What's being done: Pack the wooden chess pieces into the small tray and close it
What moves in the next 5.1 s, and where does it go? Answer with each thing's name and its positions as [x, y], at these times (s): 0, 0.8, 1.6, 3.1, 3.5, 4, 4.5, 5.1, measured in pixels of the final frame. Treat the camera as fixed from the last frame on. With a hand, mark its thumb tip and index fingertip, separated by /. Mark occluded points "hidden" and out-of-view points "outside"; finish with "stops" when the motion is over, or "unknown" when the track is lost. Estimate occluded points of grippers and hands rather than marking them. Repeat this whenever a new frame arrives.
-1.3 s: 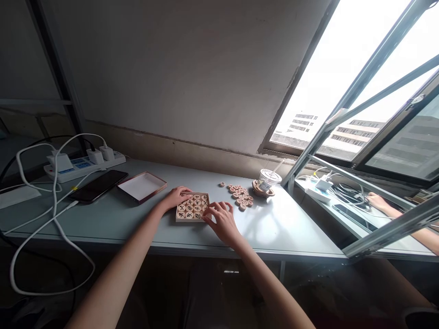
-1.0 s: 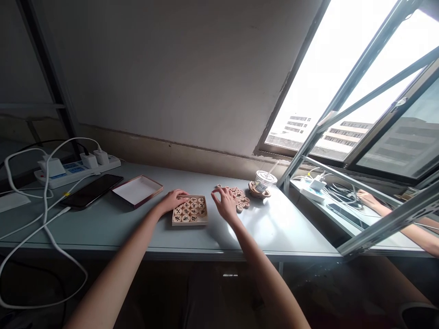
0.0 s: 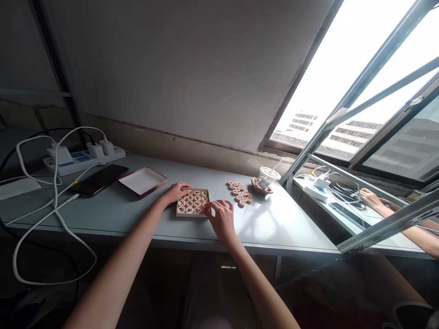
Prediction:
round wooden chess piece: hidden hidden [219, 184] [193, 184] hidden hidden hidden hidden
round wooden chess piece: hidden hidden hidden hidden hidden hidden [227, 186] [193, 187]
right hand: [205, 207]/[204, 210] [243, 213]/[238, 205] [217, 184]/[217, 177] [202, 186]/[193, 180] [198, 184]/[196, 181] [209, 183]/[207, 177] [230, 192]/[224, 185] [195, 192]/[191, 187]

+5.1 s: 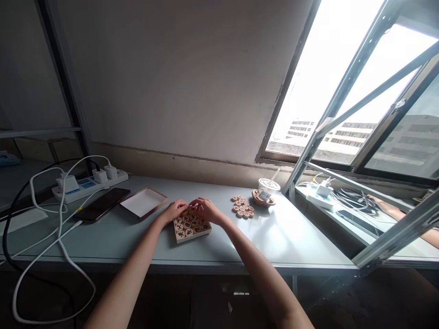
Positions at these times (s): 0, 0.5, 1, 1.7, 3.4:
left hand: [191, 205]/[192, 211] [193, 208]/[193, 209] [193, 208]/[192, 209] [193, 209]/[192, 209] [174, 224]/[163, 242]
right hand: [194, 211]/[190, 206] [200, 212]/[195, 209] [207, 209]/[204, 205] [220, 201]/[222, 203] unknown

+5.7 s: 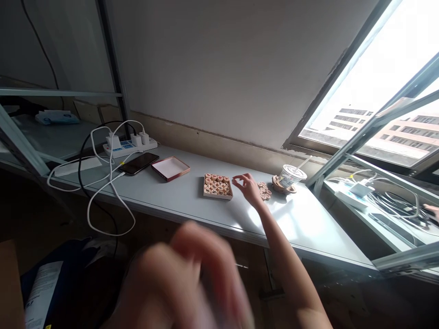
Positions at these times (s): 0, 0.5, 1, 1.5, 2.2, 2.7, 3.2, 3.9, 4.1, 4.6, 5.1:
round wooden chess piece: [234, 180] [220, 175] hidden hidden hidden hidden hidden hidden hidden hidden hidden
round wooden chess piece: hidden [249, 184] [245, 183] [225, 182] [227, 184] hidden hidden hidden hidden hidden hidden
round wooden chess piece: hidden hidden hidden hidden hidden hidden hidden hidden hidden [242, 180] [232, 175]
left hand: outside/[245, 326] [207, 180]/[206, 182] [206, 183]/[207, 183] [206, 184]/[200, 190] [206, 186]/[201, 192] [207, 187]/[203, 193] unknown
right hand: [234, 181]/[234, 179] [220, 178]/[218, 175] [244, 183]/[243, 181] [222, 183]/[222, 178] [222, 183]/[223, 179] [252, 182]/[262, 179] [250, 182]/[245, 179] [243, 178]/[240, 178] [244, 178]/[239, 178] [244, 179]/[243, 180] [231, 174]/[232, 175]

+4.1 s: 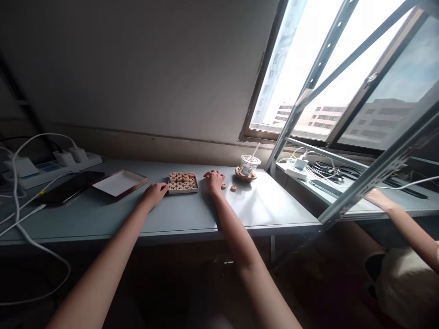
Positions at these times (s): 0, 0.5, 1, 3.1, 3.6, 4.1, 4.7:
round wooden chess piece: hidden [207, 179] [195, 176] hidden hidden hidden hidden
round wooden chess piece: hidden hidden hidden [201, 180] [193, 172] [177, 182] hidden
right hand: [208, 177]/[204, 178] [208, 178]/[208, 179] [193, 175]/[195, 176] [200, 180]/[201, 180] [192, 173]/[195, 173] [173, 183]/[173, 180] [206, 180]/[206, 184]

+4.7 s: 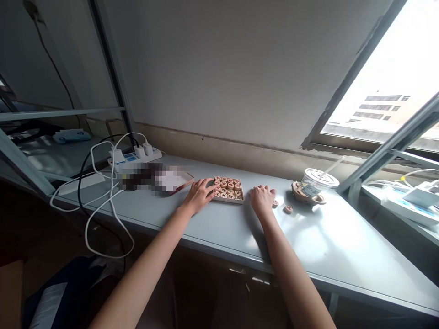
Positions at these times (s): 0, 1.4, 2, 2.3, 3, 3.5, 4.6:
round wooden chess piece: hidden hidden [246, 192] [245, 186] [238, 187] hidden hidden
left hand: [215, 192]/[219, 187] [215, 195]/[210, 203] stops
right hand: [254, 192]/[252, 195] [254, 190]/[256, 187] [245, 192]/[246, 191] [245, 185]/[246, 185] [239, 190]/[238, 185] [245, 187]/[244, 183] [251, 191]/[255, 185]

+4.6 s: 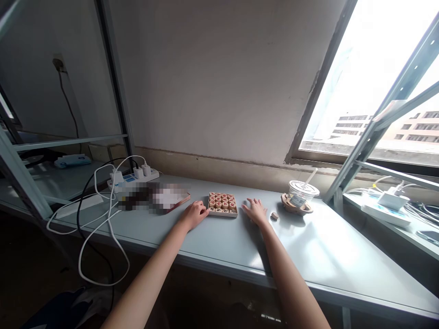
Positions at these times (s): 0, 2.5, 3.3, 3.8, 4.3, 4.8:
round wooden chess piece: hidden [248, 221] [248, 221] [243, 214] [218, 208] hidden

